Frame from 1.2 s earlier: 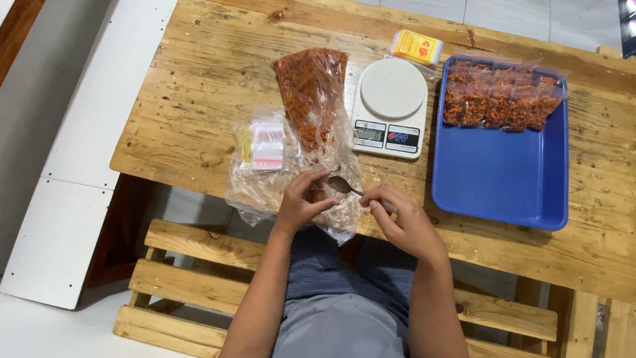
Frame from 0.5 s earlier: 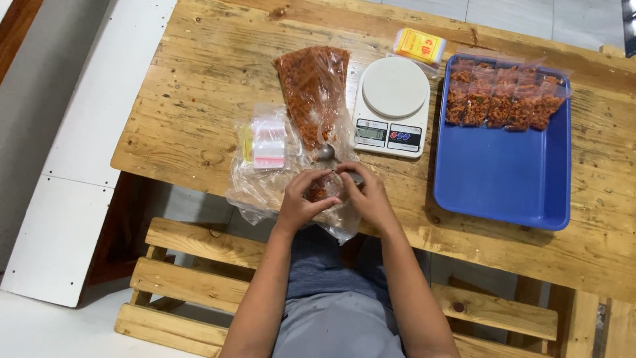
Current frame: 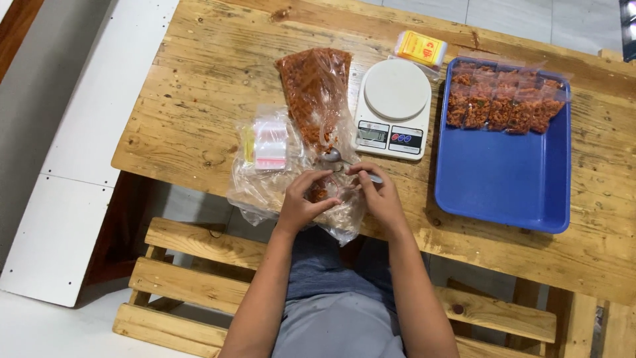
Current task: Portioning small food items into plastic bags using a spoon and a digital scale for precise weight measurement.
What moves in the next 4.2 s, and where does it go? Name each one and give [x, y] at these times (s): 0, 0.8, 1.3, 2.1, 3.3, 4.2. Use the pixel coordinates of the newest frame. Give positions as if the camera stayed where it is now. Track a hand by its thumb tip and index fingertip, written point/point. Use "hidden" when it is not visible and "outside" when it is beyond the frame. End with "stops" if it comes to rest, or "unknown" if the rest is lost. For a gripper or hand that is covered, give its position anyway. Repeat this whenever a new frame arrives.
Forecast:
metal spoon: [349, 165] [364, 194] [368, 189] [340, 164] [364, 196] [338, 172]
right hand: [361, 171]/[350, 170] [377, 202]/[366, 204] [380, 200]/[368, 202] [341, 178]/[335, 170] [382, 210]/[367, 208] [346, 182]/[335, 176]

